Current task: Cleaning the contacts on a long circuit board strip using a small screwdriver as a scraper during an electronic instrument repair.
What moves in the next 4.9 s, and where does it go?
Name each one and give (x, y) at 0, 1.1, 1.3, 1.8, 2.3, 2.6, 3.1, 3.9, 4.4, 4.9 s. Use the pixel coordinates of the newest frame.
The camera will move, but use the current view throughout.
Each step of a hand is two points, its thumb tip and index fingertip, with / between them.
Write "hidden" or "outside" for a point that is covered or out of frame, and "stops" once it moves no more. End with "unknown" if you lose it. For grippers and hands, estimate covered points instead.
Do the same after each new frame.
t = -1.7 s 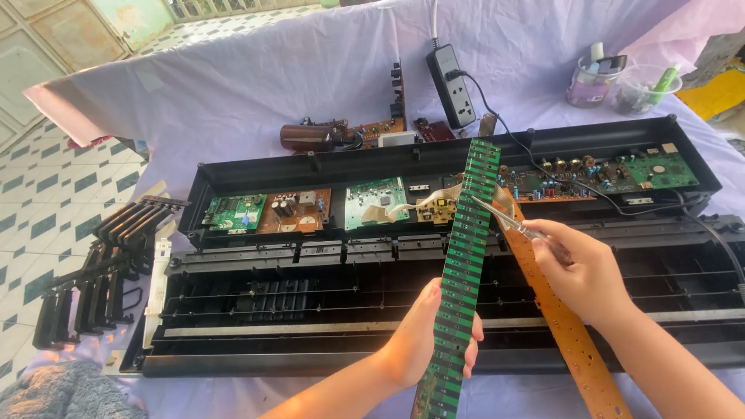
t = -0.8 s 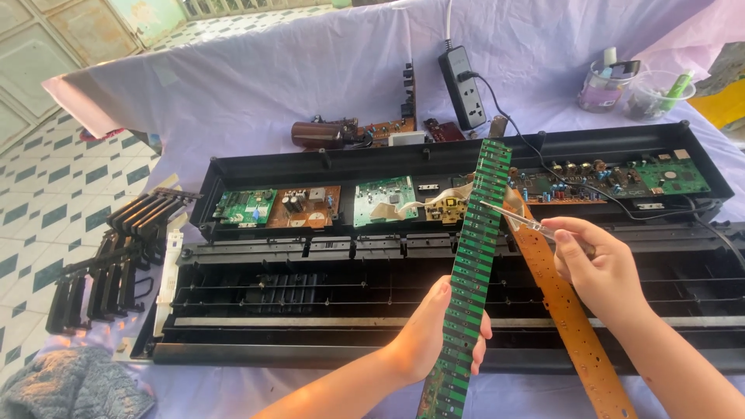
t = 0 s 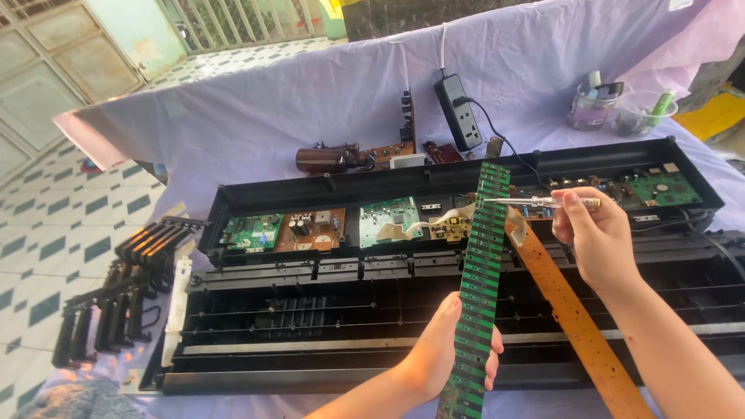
small clear-handled screwdriver: (542, 203) (538, 206) (537, 194) (535, 198) (544, 186) (537, 197) (540, 196) (521, 202) (525, 198) (529, 200)
right hand: (568, 194)/(553, 201) (566, 195)/(548, 203) (557, 198)/(544, 193) (547, 210)/(537, 194) (570, 196)/(552, 185) (556, 204)/(539, 193) (562, 201)/(542, 195) (545, 208)/(527, 202) (547, 210)/(532, 198) (548, 210)/(532, 199)

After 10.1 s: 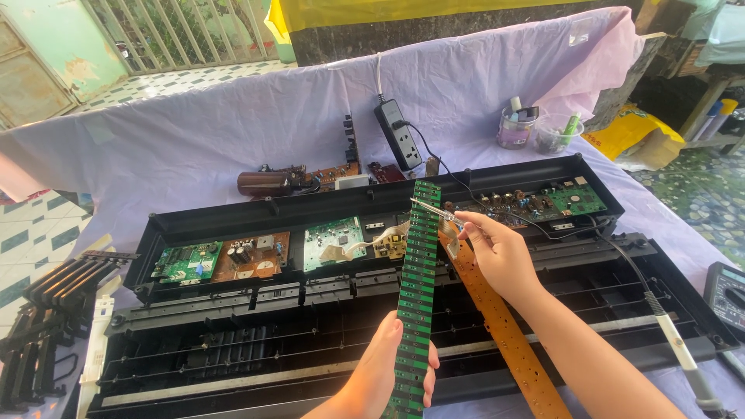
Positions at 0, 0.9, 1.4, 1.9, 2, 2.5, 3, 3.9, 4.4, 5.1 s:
small clear-handled screwdriver: (453, 219) (452, 218) (450, 220) (447, 222) (446, 221) (440, 228) (447, 221) (460, 215) (469, 213) (491, 223)
right hand: (468, 227)/(456, 217) (468, 229)/(455, 216) (466, 230)/(453, 216) (463, 231)/(449, 219) (463, 231)/(451, 218) (459, 239)/(444, 223) (464, 231)/(453, 219) (472, 225)/(462, 212) (490, 216)/(473, 214) (513, 204)/(505, 227)

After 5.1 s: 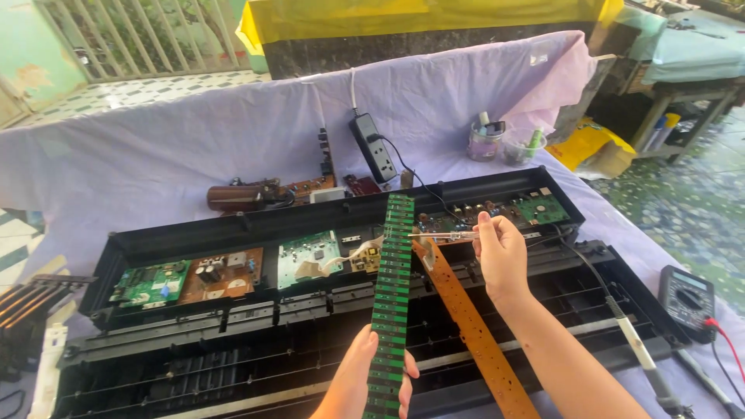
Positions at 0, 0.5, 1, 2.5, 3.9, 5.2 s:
long green circuit board strip: (391, 306) (388, 322) (388, 326) (381, 325) stops
small clear-handled screwdriver: (463, 235) (449, 245) (451, 264) (409, 363) (410, 388) (431, 346)
left hand: (378, 323)/(402, 334) (377, 328)/(396, 338) (376, 328)/(397, 336) (347, 329)/(395, 332) stops
right hand: (484, 216)/(477, 239) (472, 220)/(470, 245) (464, 225)/(467, 259) (403, 330)/(422, 338) (403, 379)/(435, 376) (423, 327)/(449, 335)

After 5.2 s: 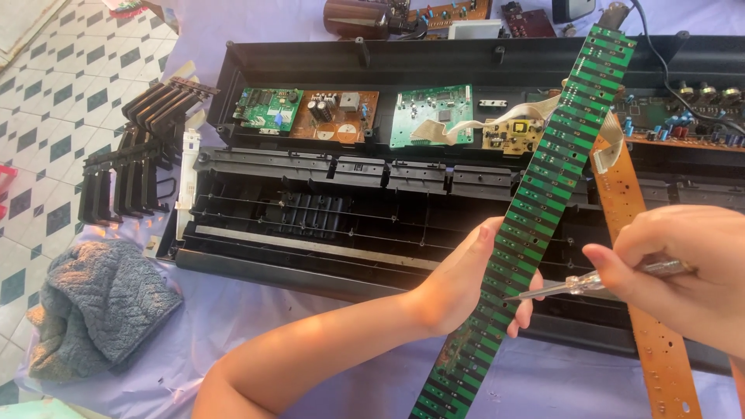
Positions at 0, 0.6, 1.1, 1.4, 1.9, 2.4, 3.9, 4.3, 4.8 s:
long green circuit board strip: (524, 228) (524, 231) (524, 228) (525, 230) (525, 228) (524, 226) (540, 225) (527, 228) (514, 228)
small clear-handled screwdriver: (594, 282) (627, 235) (652, 183) (661, 167) (674, 141) (679, 126) (687, 113) (649, 146) (611, 197)
left hand: (489, 224)/(539, 243) (492, 221)/(531, 240) (499, 213)/(526, 238) (494, 210)/(532, 239) (493, 213)/(534, 237) (496, 213)/(529, 239) (523, 245)/(544, 249) (501, 220)/(527, 245) (489, 209)/(531, 287)
right hand: (594, 257)/(630, 278) (645, 196)/(672, 230) (691, 143)/(708, 180) (704, 131)/(711, 170) (721, 111)/(708, 144) (715, 118)/(704, 118) (728, 118)/(696, 113) (687, 135)/(707, 190) (646, 183)/(695, 221)

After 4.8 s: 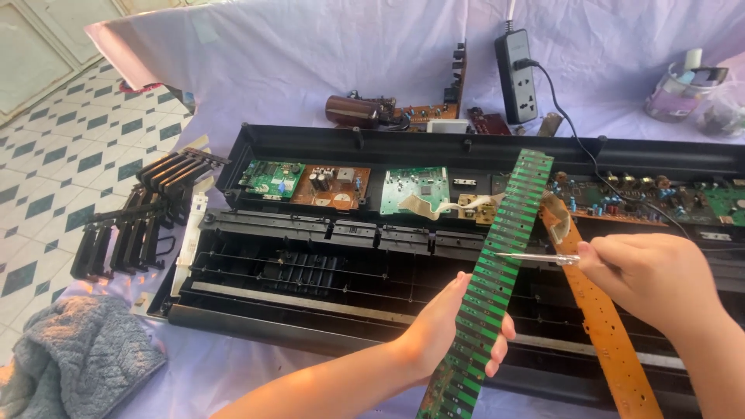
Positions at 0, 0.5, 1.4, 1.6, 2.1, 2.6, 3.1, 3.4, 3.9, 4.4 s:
small clear-handled screwdriver: (563, 260) (565, 303) (549, 281) (529, 328) (527, 323) (554, 273) (533, 306) (557, 256) (560, 239) (559, 236)
left hand: (467, 268)/(507, 336) (461, 263)/(508, 297) (444, 259)/(502, 285) (443, 260)/(497, 287) (441, 259)/(498, 281) (448, 262)/(502, 287) (449, 263)/(505, 285) stops
right hand: (587, 249)/(628, 279) (578, 279)/(626, 305) (573, 256)/(599, 294) (543, 299)/(589, 329) (540, 296)/(583, 332) (570, 249)/(602, 298) (533, 279)/(591, 307) (575, 235)/(620, 274) (590, 218)/(616, 273) (581, 221)/(611, 264)

